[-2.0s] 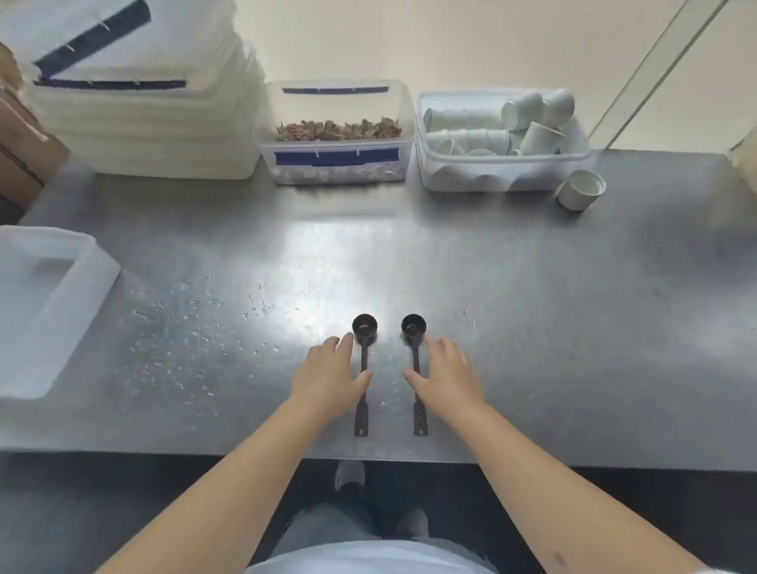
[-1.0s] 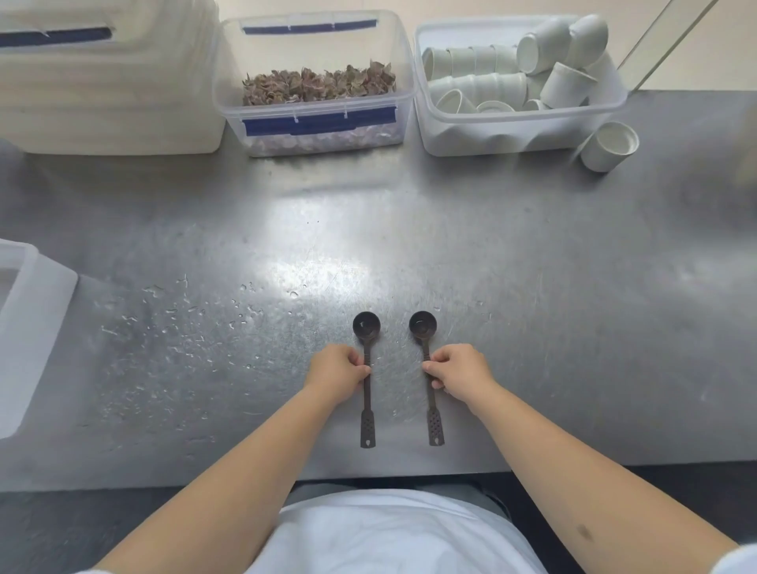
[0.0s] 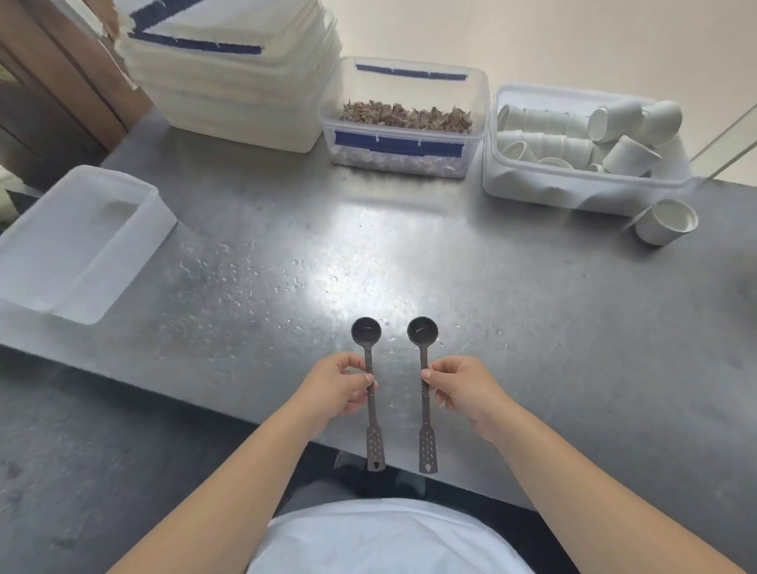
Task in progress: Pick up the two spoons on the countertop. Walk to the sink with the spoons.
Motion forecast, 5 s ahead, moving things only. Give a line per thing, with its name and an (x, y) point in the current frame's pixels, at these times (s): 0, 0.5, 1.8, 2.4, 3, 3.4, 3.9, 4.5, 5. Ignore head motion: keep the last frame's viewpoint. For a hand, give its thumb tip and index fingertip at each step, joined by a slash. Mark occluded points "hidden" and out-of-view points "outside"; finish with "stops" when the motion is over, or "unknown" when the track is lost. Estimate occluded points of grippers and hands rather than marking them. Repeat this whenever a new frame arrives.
dark brown long-handled measuring spoon: (370, 392) (293, 480) outside hidden hidden hidden hidden outside outside
dark brown long-handled measuring spoon: (425, 392) (337, 448) outside hidden hidden hidden hidden hidden outside
left hand: (368, 380)/(370, 375) (292, 461)/(291, 447) outside unknown
right hand: (421, 374)/(420, 384) (328, 422)/(330, 436) outside unknown

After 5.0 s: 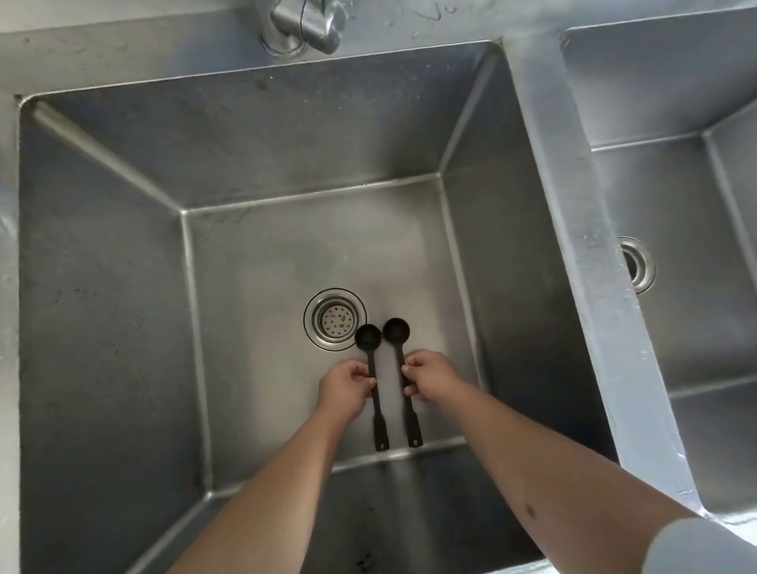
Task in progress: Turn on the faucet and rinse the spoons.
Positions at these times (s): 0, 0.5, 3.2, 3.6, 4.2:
chrome faucet lever handle: (326, 21) (326, 21) outside (299, 1) (299, 1)
left hand: (370, 385)/(372, 379) (368, 374)/(353, 369) (298, 118)/outside (368, 374)/(357, 357) (380, 380)/(369, 370)
right hand: (404, 370)/(401, 375) (410, 368)/(410, 378) (300, 17)/(309, 57) (400, 336)/(402, 344) (395, 372)/(392, 377)

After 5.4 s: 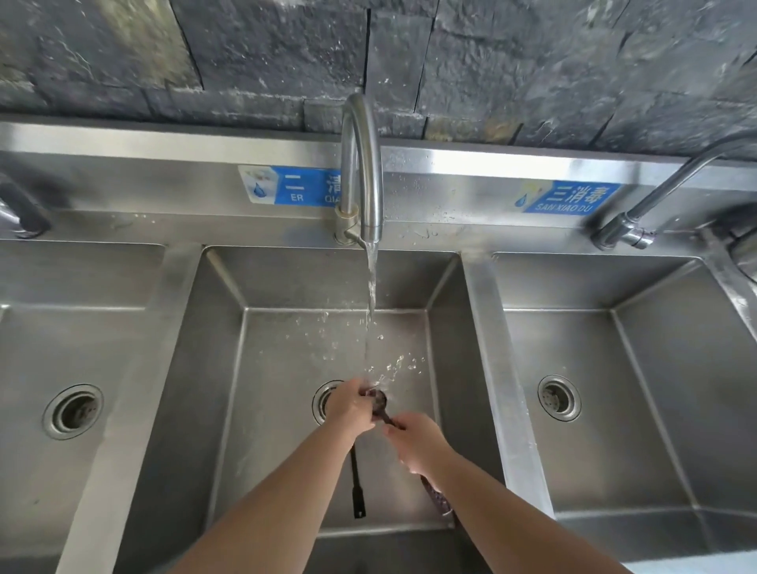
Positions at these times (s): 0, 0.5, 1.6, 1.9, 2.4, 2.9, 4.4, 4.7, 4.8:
dark brown long-handled measuring spoon: (406, 443) (413, 416) (397, 338) (399, 324) (361, 296) (307, 297) (316, 287) (288, 296) (301, 308)
left hand: (374, 402)/(376, 398) (378, 387)/(377, 358) (357, 332)/(347, 297) (355, 325)/(349, 297) (322, 302)/(305, 269) (262, 305)/(240, 272) (243, 288)/(250, 276) (211, 308)/(216, 292) (227, 306)/(232, 305)
right hand: (390, 428)/(395, 443) (400, 409)/(407, 424) (437, 365)/(442, 357) (442, 349)/(447, 337) (410, 319)/(413, 306) (361, 317)/(361, 300) (385, 296)/(383, 293) (362, 291)/(360, 289) (374, 291)/(363, 300)

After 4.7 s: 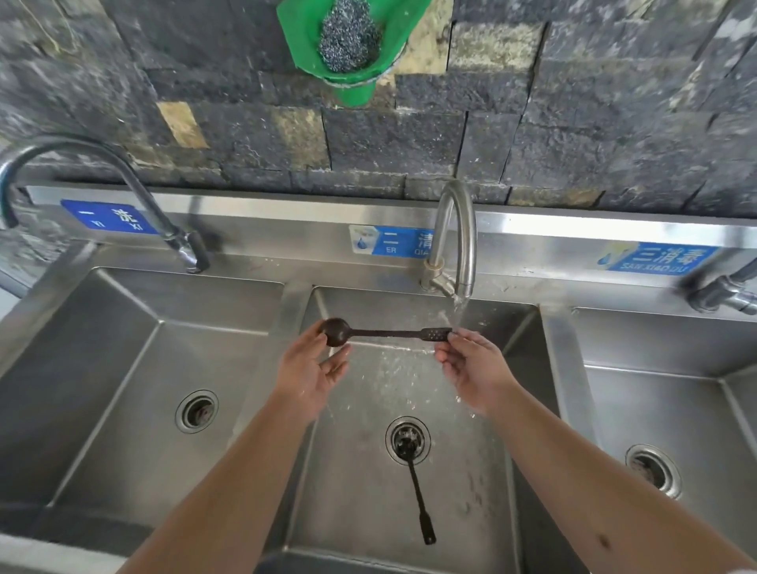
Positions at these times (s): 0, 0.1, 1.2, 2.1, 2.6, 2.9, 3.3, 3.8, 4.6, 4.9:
dark brown long-handled measuring spoon: (418, 488) (418, 488) (418, 488) (418, 488) (418, 488) (418, 488) (418, 488) (415, 489) (416, 478) (431, 447)
dark brown long-handled measuring spoon: (388, 334) (399, 345) (519, 419) (676, 525) (645, 535) (650, 515) stops
left hand: (327, 338)/(330, 326) (338, 338)/(342, 337) (503, 401)/(517, 397) (659, 526)/(672, 533) (645, 531)/(643, 529) (675, 487)/(650, 458) (513, 436)/(514, 415) (410, 483)/(416, 482) (413, 461)/(416, 457) (429, 405)/(431, 398)
right hand: (447, 335)/(446, 333) (459, 336)/(449, 343) (536, 479)/(544, 482) (685, 511)/(689, 515) (652, 522)/(650, 526) (686, 493)/(677, 479) (528, 428)/(516, 405) (419, 477)/(421, 481) (421, 466)/(420, 465) (437, 436)/(437, 436)

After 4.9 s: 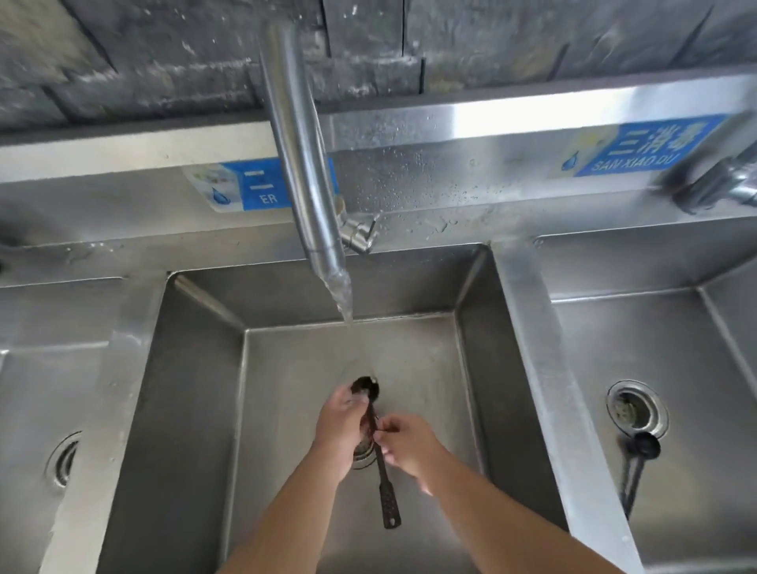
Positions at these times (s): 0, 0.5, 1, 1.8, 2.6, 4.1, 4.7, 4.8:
dark brown long-handled measuring spoon: (378, 451) (412, 418) (415, 405) (342, 342) (379, 333) (317, 323) (330, 351) (355, 361)
left hand: (367, 401)/(368, 390) (378, 360)/(375, 360) (372, 362)/(381, 343) (269, 359)/(259, 310) (305, 350)/(299, 319) (209, 340)/(205, 309) (254, 360)/(254, 344) (292, 356)/(292, 343)
right hand: (382, 440)/(379, 444) (412, 408)/(403, 409) (421, 412)/(416, 430) (402, 365)/(400, 358) (459, 354)/(448, 334) (398, 339)/(405, 313) (386, 360)/(383, 348) (407, 387)/(400, 377)

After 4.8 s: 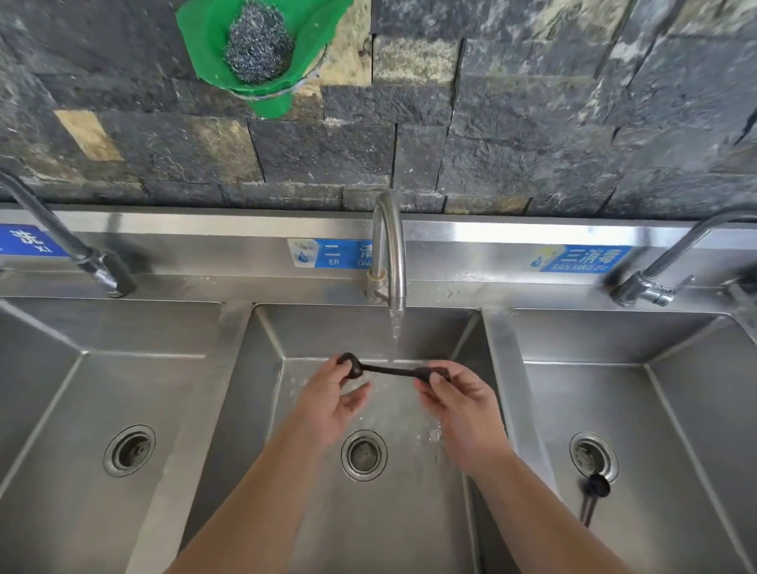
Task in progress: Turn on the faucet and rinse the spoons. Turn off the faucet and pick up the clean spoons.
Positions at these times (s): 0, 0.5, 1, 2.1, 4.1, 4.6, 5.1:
dark brown long-handled measuring spoon: (392, 370) (477, 428) (603, 473) (563, 504) hidden hidden hidden
left hand: (353, 363)/(351, 356) (472, 405)/(477, 406) (596, 455)/(612, 451) (566, 497)/(564, 492) (375, 319)/(385, 271) (377, 299)/(382, 270) (383, 330)/(388, 293)
right hand: (428, 379)/(426, 369) (512, 476)/(491, 470) (644, 564)/(601, 521) (573, 504)/(564, 506) unknown

